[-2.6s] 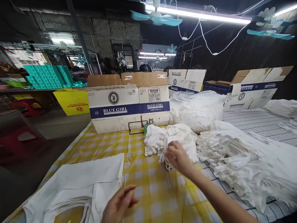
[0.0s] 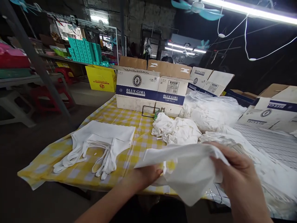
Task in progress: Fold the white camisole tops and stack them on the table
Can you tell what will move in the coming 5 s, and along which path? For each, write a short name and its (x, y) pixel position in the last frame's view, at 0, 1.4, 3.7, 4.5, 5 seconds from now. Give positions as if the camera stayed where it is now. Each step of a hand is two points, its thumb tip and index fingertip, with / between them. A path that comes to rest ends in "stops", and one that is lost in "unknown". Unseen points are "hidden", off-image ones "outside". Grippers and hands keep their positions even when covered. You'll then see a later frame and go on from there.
white camisole top: (187, 168) (162, 158) (153, 165) (150, 147) (145, 194)
right hand: (207, 154)/(202, 146) (173, 138)/(173, 136) (181, 161)/(178, 162) (181, 145)/(178, 139) (167, 146)/(161, 151)

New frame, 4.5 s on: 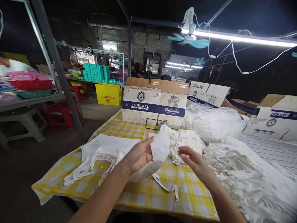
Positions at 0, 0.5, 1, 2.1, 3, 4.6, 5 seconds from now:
white camisole top: (155, 156) (153, 189) (149, 190) (152, 169) (166, 158) (150, 170) (173, 182)
left hand: (154, 138)/(162, 140) (172, 146)/(160, 156) (124, 154)/(108, 154) (180, 145)/(167, 148) (126, 127)/(129, 128) (153, 151)/(153, 159) (162, 154)/(169, 149)
right hand: (184, 155)/(181, 150) (169, 153)/(164, 158) (182, 177)/(171, 161) (179, 150)/(169, 139) (198, 140)/(201, 145) (172, 146)/(167, 147) (171, 150)/(181, 158)

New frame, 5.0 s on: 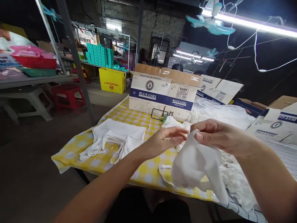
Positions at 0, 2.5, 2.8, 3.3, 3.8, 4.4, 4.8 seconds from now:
white camisole top: (197, 162) (176, 155) (190, 162) (186, 175) (183, 186) (171, 166) (172, 165)
left hand: (185, 139)/(189, 135) (137, 150)/(139, 152) (127, 149)/(135, 148) unknown

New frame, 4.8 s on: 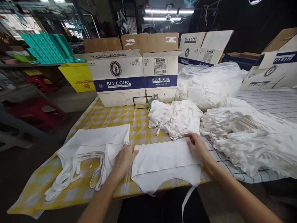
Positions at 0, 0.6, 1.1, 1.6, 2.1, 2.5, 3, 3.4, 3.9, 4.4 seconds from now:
white camisole top: (166, 163) (164, 162) (165, 160) (166, 156) (163, 159) (165, 164) (175, 176) (166, 165) (166, 165) (163, 161)
left hand: (137, 149)/(132, 153) (137, 146)/(137, 140) (142, 166)/(144, 153) (163, 169)/(166, 157) (187, 172)/(191, 160) (188, 173)/(192, 161) unknown
right hand: (190, 142)/(187, 136) (190, 143)/(189, 135) (192, 162)/(189, 149) (204, 192)/(201, 190) outside/(217, 214) outside outside outside (213, 202)/(211, 211) (197, 189)/(187, 184)

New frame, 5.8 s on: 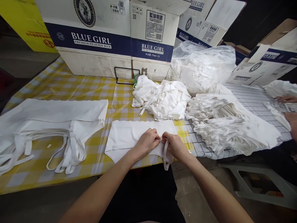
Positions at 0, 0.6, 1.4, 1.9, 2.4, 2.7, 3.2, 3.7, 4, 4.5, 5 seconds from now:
white camisole top: (142, 139) (141, 139) (144, 146) (136, 158) (125, 173) (129, 160) (132, 153) (134, 147) (139, 144) (140, 141) (140, 141)
left hand: (160, 140)/(161, 142) (159, 144)/(161, 143) (118, 162)/(128, 152) (118, 164)/(127, 154) outside (125, 211)/(133, 191) (120, 200)/(129, 199) (124, 176)/(127, 173) (127, 153)/(129, 150) (128, 146)/(131, 147) (128, 145)/(131, 147)
right hand: (167, 141)/(164, 141) (168, 151)/(164, 151) (124, 188)/(123, 194) outside outside outside (131, 201)/(125, 189) (130, 172)/(130, 176) (134, 155)/(136, 159) (141, 149)/(134, 149) (140, 145)/(134, 146)

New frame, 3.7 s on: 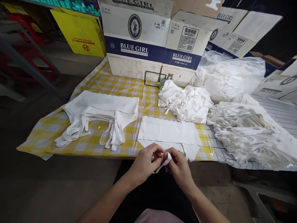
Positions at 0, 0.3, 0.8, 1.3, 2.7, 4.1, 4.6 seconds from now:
white camisole top: (169, 136) (169, 135) (169, 134) (168, 134) (167, 135) (169, 148) (168, 149)
left hand: (161, 156)/(164, 154) (157, 142)/(159, 140) (158, 136)/(159, 138) (158, 135)/(160, 137) (148, 117)/(145, 119) (131, 158)/(131, 162) (127, 157)/(129, 162)
right hand: (166, 154)/(165, 158) (167, 143)/(167, 147) (169, 140)/(164, 139) (167, 137)/(163, 137) (194, 123)/(196, 126) (207, 164)/(204, 164) (208, 170)/(200, 168)

